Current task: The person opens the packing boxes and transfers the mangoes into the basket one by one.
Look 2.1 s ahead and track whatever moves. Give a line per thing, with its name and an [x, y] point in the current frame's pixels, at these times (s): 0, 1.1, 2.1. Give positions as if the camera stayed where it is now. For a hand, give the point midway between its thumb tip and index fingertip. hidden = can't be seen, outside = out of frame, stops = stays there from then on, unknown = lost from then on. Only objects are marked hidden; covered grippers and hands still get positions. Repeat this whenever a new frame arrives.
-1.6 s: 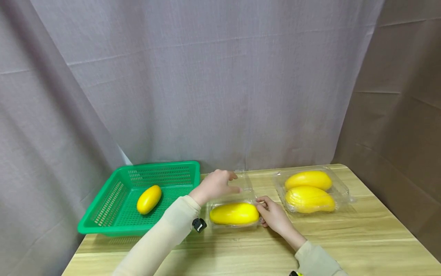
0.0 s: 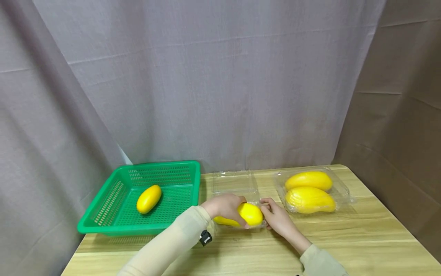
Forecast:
large yellow mango: [239, 215] [240, 210] [243, 188]
left hand: [254, 215] [253, 209] [255, 188]

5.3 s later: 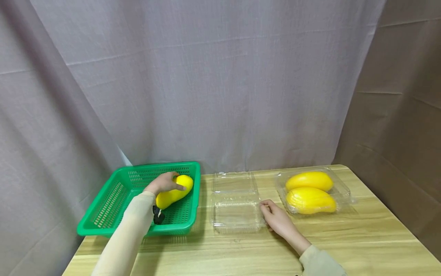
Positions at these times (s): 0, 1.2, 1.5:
left hand: [190, 181] [193, 170] [199, 160]

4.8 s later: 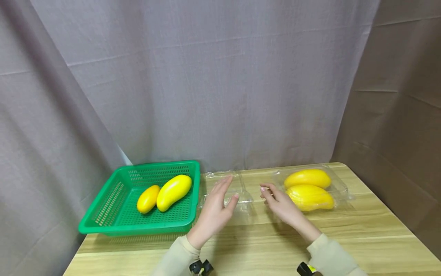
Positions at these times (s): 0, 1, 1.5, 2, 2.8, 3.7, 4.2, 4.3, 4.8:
large clear plastic clamshell box: [311, 189] [311, 189] [311, 189] [308, 189] [299, 195] stops
plump yellow mango: [309, 198] [309, 198] [309, 198] [305, 198] [294, 203] stops
oblong yellow mango: [307, 179] [307, 179] [307, 179] [306, 179] [299, 185] stops
left hand: [242, 185] [285, 186] [290, 194] [288, 196] [278, 202] stops
right hand: [268, 185] [352, 173] [355, 183] [352, 186] [341, 195] [340, 200] stops

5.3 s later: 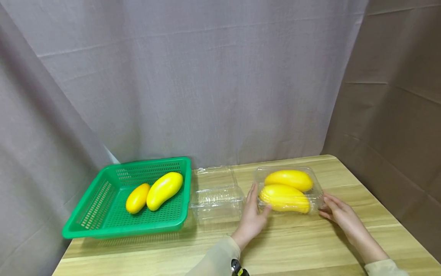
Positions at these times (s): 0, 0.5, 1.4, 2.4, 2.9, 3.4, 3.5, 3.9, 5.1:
left hand: [270, 192] [272, 193] [274, 194] [274, 194] [278, 194] [280, 195] [281, 197] [280, 203] [275, 207]

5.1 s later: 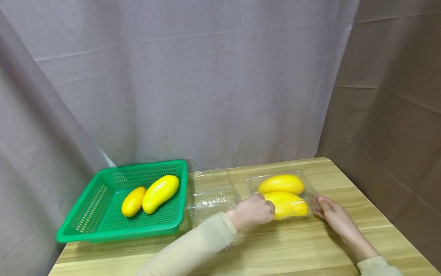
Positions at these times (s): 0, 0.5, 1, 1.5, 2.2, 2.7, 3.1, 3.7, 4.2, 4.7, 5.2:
left hand: [270, 209] [270, 203] [269, 197] [264, 200] [263, 200] [261, 199] [262, 200] [266, 203] [265, 203] [267, 205] [266, 209]
right hand: [325, 197] [324, 198] [324, 198] [325, 194] [320, 198] [319, 198] [319, 196] [319, 192] [319, 190] [319, 190] [325, 186]

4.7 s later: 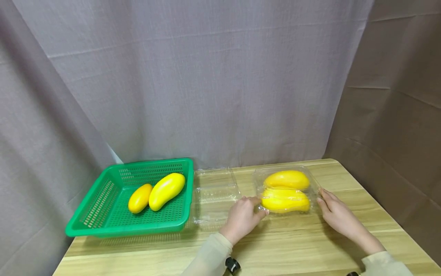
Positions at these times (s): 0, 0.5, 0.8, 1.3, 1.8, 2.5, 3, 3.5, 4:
large clear plastic clamshell box: [288, 189] [291, 190] [292, 191] [290, 188] [285, 183] [279, 183] stops
plump yellow mango: [285, 200] [284, 202] [285, 203] [286, 206] [286, 208] [282, 210] stops
oblong yellow mango: [287, 180] [287, 183] [287, 184] [286, 186] [284, 187] stops
left hand: [272, 205] [271, 209] [273, 211] [275, 216] [274, 218] [271, 220] [267, 219] [267, 217] [269, 210]
right hand: [325, 191] [331, 187] [333, 182] [325, 159] [311, 149] [299, 162] [301, 172] [306, 178] [310, 188]

